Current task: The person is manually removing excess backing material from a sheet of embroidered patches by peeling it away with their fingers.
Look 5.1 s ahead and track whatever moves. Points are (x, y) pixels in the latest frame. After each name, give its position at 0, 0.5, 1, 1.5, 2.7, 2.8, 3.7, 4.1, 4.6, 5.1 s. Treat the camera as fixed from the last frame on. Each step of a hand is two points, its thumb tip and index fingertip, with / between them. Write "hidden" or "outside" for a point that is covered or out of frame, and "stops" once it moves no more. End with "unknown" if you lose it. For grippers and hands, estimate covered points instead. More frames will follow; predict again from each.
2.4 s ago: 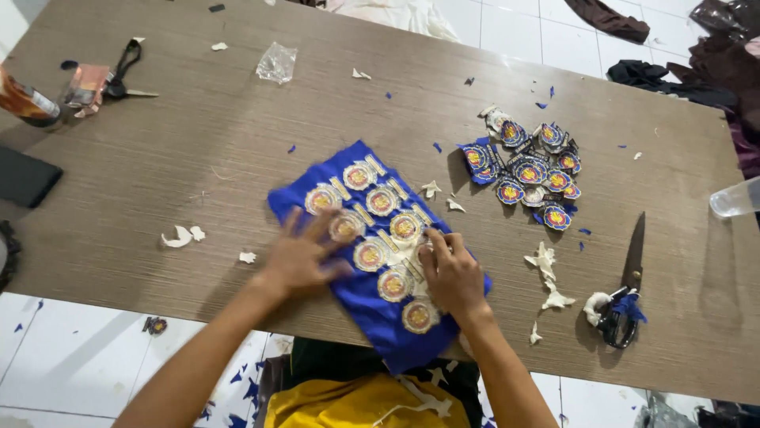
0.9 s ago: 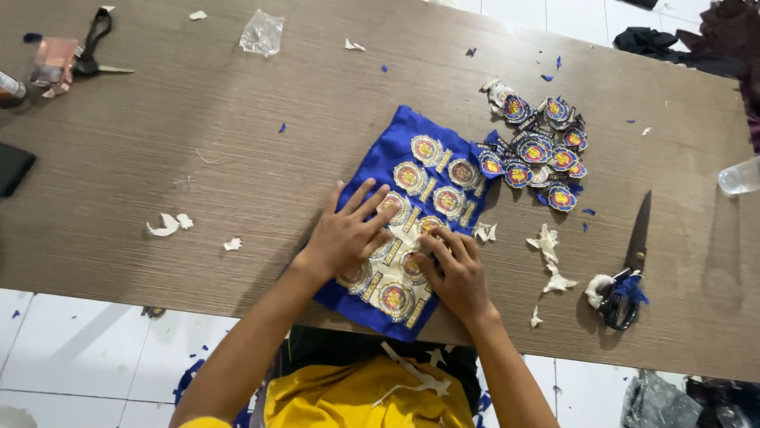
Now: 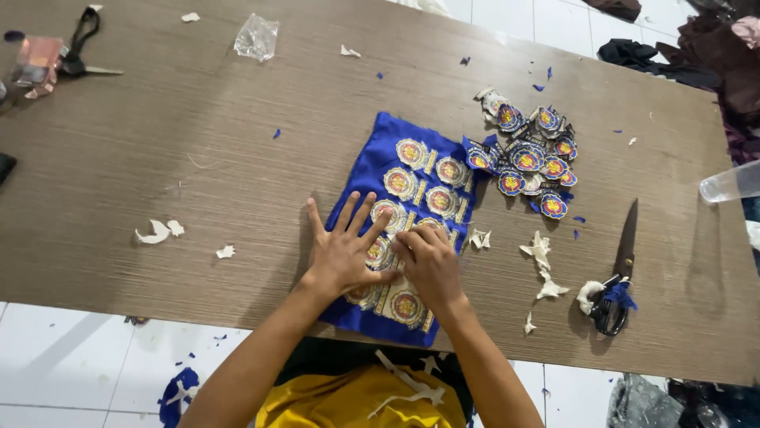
left hand: (401, 276)/(392, 210) (397, 273)/(390, 210) (402, 276)/(393, 210) (404, 292)/(409, 215) (406, 299)/(402, 213) (409, 304)/(413, 217) (411, 240)/(404, 209) (409, 238)/(404, 203) (406, 216)/(416, 198) (414, 213)/(418, 186)
right hand: (394, 243)/(397, 238) (395, 245)/(403, 250) (420, 231)/(421, 230) (402, 233)/(404, 234) (468, 217)/(460, 230) (455, 225)/(451, 230) (414, 243)/(417, 239) (413, 243)/(417, 242) (439, 232)/(444, 230) (410, 244)/(409, 232)

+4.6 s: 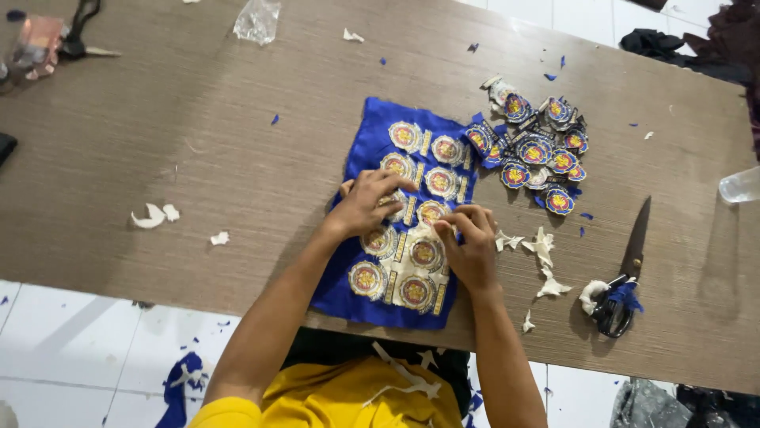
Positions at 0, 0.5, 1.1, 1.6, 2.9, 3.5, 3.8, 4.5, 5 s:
blue fabric sheet of embroidered patches: (398, 215) (388, 207) (395, 208) (392, 203) (390, 209) stops
left hand: (403, 206)/(414, 188) (410, 202)/(416, 175) (418, 211)/(422, 182) (413, 209)/(415, 175) (406, 241)/(418, 201) (406, 261)/(415, 201) (399, 265)/(417, 200) (396, 268)/(422, 215) (397, 267)/(406, 178)
right hand: (436, 223)/(441, 222) (405, 234)/(405, 223) (412, 236)/(414, 233) (404, 238)/(401, 233) (416, 234)/(407, 223) (412, 238)/(421, 237) (452, 235)/(448, 233) (449, 236)/(446, 250) (404, 223)/(411, 209)

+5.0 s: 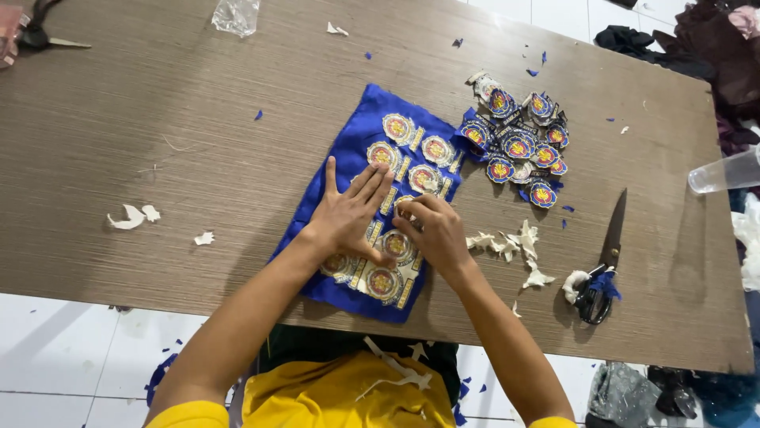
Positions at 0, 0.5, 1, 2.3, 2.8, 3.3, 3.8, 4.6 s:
blue fabric sheet of embroidered patches: (375, 204) (371, 204) (370, 205) (364, 238) (363, 236) (363, 235) (362, 233) (354, 207)
left hand: (387, 266)/(394, 176) (394, 266)/(389, 175) (388, 264)/(386, 175) (390, 295)/(390, 217) (407, 214)/(414, 193) (405, 212)/(415, 191) (407, 212)/(417, 188) (404, 185)/(410, 157)
right hand: (392, 221)/(399, 207) (454, 183)/(451, 192) (393, 220)/(393, 216) (463, 191)/(463, 164) (425, 196)/(424, 185) (422, 194)/(423, 189) (438, 190)/(438, 193) (396, 221)/(401, 205)

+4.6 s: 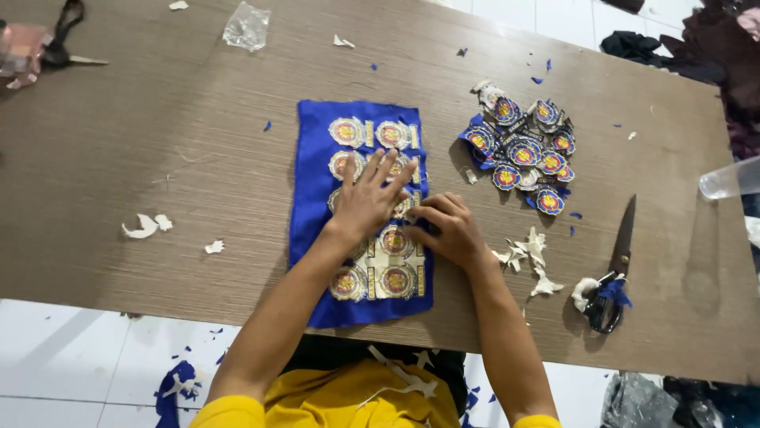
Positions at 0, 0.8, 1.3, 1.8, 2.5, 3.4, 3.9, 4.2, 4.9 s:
blue fabric sheet of embroidered patches: (361, 214) (361, 209) (362, 209) (372, 212) (387, 199) stops
small white backing scrap: (410, 215) (440, 157) stops
left hand: (411, 192)/(417, 163) (399, 262)/(401, 171) (369, 193)/(372, 143) (373, 181)/(379, 159) (364, 244)/(366, 231) (371, 245)/(362, 192) (369, 247)/(363, 198) (370, 247)/(364, 198) (370, 272)/(371, 205)
right hand: (403, 227)/(407, 212) (405, 219)/(406, 213) (397, 229)/(386, 218) (403, 227)/(411, 223) (373, 214)/(382, 202) (378, 212)/(383, 212) (378, 214)/(375, 211) (398, 228)/(387, 231) (427, 225)/(435, 230)

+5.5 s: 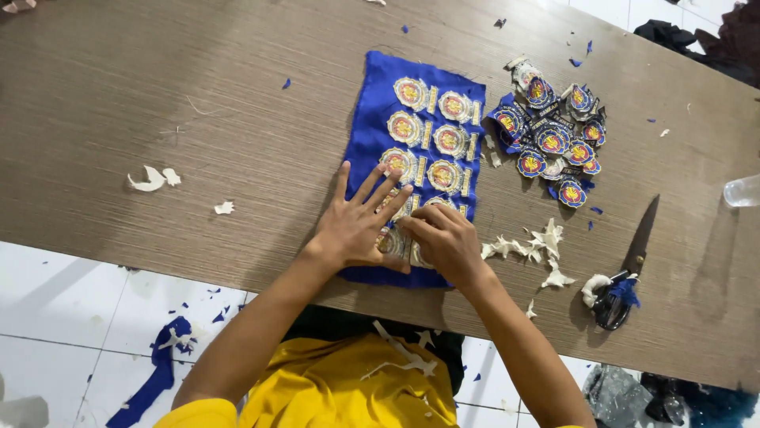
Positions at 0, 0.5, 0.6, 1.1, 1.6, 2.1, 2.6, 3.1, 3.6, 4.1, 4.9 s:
blue fabric sheet of embroidered patches: (412, 172) (414, 169) (414, 168) (414, 167) (417, 172) (416, 172) (411, 170) (400, 163) (400, 159) (403, 160) (381, 150)
long white backing scrap: hidden hidden hidden hidden hidden hidden hidden hidden hidden (437, 221) (476, 173)
left hand: (409, 273)/(411, 188) (408, 274)/(410, 186) (408, 275)/(410, 186) (409, 272)/(410, 186) (408, 276)/(411, 185) (402, 288)/(418, 186) (421, 275)/(423, 187) (400, 278)/(421, 195) (396, 285)/(422, 192) (395, 287)/(425, 195) (414, 253)/(425, 192)
right hand: (402, 226)/(401, 223) (408, 217)/(414, 217) (402, 221)/(401, 217) (404, 220)/(406, 223) (447, 216)/(438, 220) (437, 218)/(449, 219) (447, 207)/(444, 223) (412, 228)/(417, 208) (407, 228)/(407, 225) (447, 217)/(438, 218) (414, 219)/(423, 204)

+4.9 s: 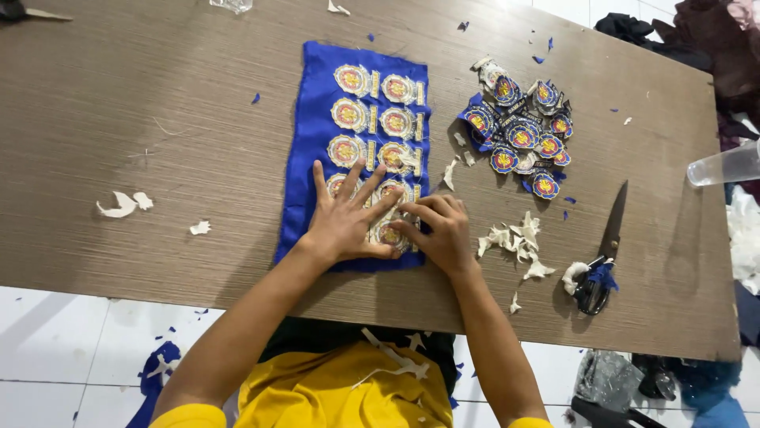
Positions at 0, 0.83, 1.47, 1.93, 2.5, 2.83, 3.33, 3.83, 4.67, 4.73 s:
left hand: (397, 256)/(402, 196) (409, 268)/(405, 188) (425, 192)/(422, 159) (429, 197)/(425, 161) (415, 189)/(420, 171) (409, 246)/(414, 185) (399, 246)/(412, 181) (418, 252)/(412, 182) stops
right hand: (393, 223)/(401, 207) (424, 204)/(424, 199) (422, 211)/(429, 207) (435, 223)/(435, 231) (421, 215)/(419, 205) (413, 211)/(417, 207) (394, 223)/(405, 212) (470, 191)/(474, 205) (487, 206)/(484, 202) (492, 211)/(480, 198)

